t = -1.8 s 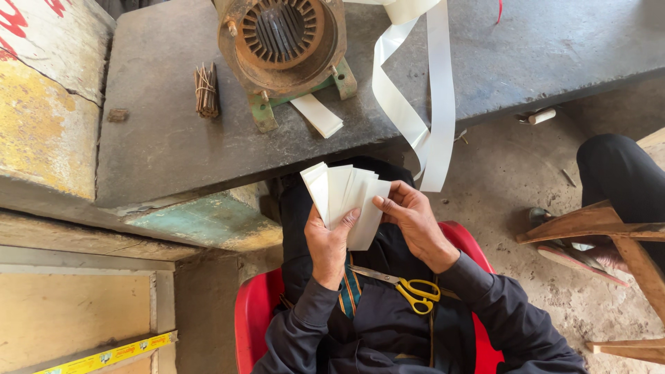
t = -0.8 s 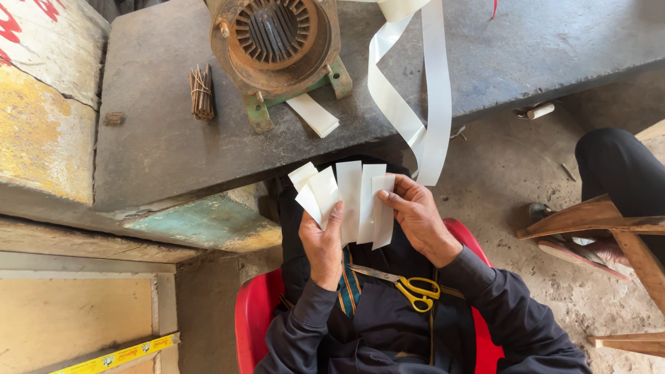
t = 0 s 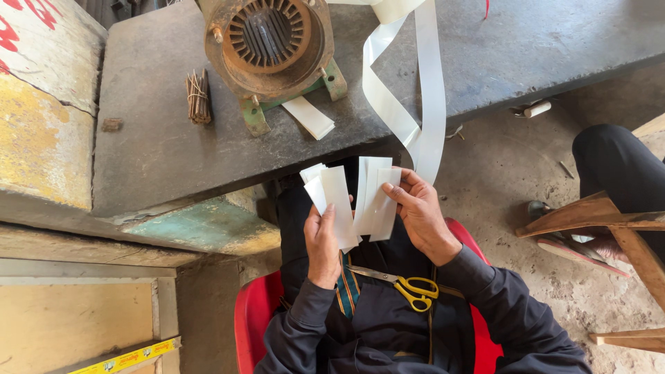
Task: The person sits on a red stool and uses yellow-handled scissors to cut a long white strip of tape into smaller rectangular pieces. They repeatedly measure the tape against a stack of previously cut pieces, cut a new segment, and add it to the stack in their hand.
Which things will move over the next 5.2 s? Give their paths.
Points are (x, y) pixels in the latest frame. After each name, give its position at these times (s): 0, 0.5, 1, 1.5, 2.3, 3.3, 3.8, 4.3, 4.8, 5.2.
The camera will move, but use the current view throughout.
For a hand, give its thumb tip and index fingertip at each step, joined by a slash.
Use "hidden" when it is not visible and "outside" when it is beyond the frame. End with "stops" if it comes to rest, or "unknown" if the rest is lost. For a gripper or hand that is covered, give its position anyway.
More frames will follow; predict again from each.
stack of cut white strips: (330, 202) (322, 198) (309, 198) (321, 197) (328, 203) (326, 194) (332, 177) (343, 121) (334, 130) (331, 130)
stack of cut white strips: (376, 197) (376, 197) (366, 206) (366, 206) (379, 195) (365, 216) (386, 182) (389, 137) (413, 117) (378, 143)
left hand: (331, 204)/(341, 193) (335, 203)/(331, 197) (340, 204)/(324, 190) (352, 208)/(337, 192) (337, 205)/(341, 195) (347, 208)/(338, 196) (338, 182)/(340, 170) (361, 132)/(352, 120) (339, 139)/(344, 125) (347, 141)/(344, 131)
right hand: (388, 185)/(385, 171) (388, 184)/(385, 170) (378, 193)/(373, 184) (375, 194)/(370, 180) (395, 178)/(387, 167) (371, 198)/(366, 191) (394, 167)/(386, 155) (399, 122)/(394, 108) (434, 99)/(428, 89) (388, 124)/(379, 108)

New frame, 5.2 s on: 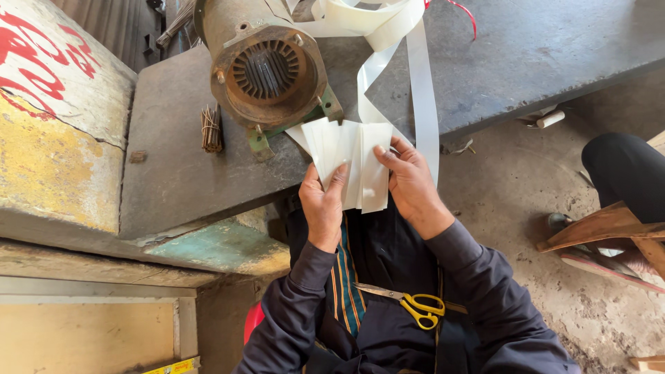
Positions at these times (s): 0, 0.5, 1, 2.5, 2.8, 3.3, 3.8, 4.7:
stack of cut white strips: (328, 156) (333, 165) (333, 164) (335, 170) (338, 173) (329, 178) (334, 180) (331, 186)
stack of cut white strips: (373, 166) (389, 156) (373, 173) (369, 177) (382, 163) (388, 198) (374, 210) (374, 195)
left hand: (343, 166)/(341, 156) (338, 170)/(344, 159) (345, 173)/(346, 164) (344, 179)/(347, 170) (338, 179)/(341, 163) (339, 182)/(331, 170) (346, 185)/(328, 165) (330, 193)/(333, 185)
right hand: (380, 148)/(373, 135) (403, 138)/(400, 125) (379, 152)/(373, 138) (378, 155)/(372, 143) (395, 145)/(390, 131) (378, 183)/(373, 164) (361, 172)/(354, 179) (357, 177)/(356, 175)

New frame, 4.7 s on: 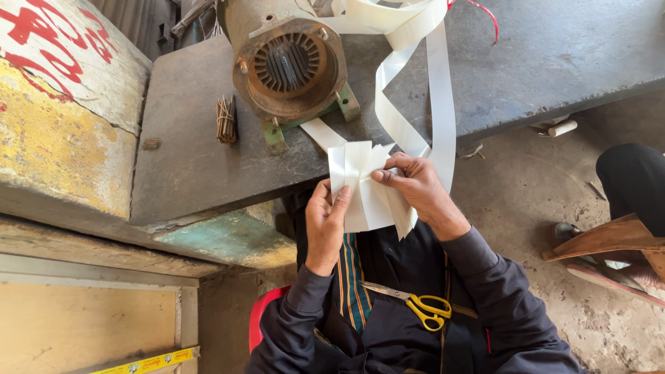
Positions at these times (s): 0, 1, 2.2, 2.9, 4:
stack of cut white strips: (347, 182) (324, 177) (333, 181) (333, 186) (251, 149)
left hand: (347, 189)/(349, 181) (344, 185)/(320, 169) (342, 188)/(342, 179) (336, 190)/(347, 183) (264, 157)/(235, 145)
right hand: (375, 174)/(372, 172) (383, 172)/(382, 178) (383, 169)/(379, 170) (367, 183)/(367, 185) (376, 173)/(368, 167)

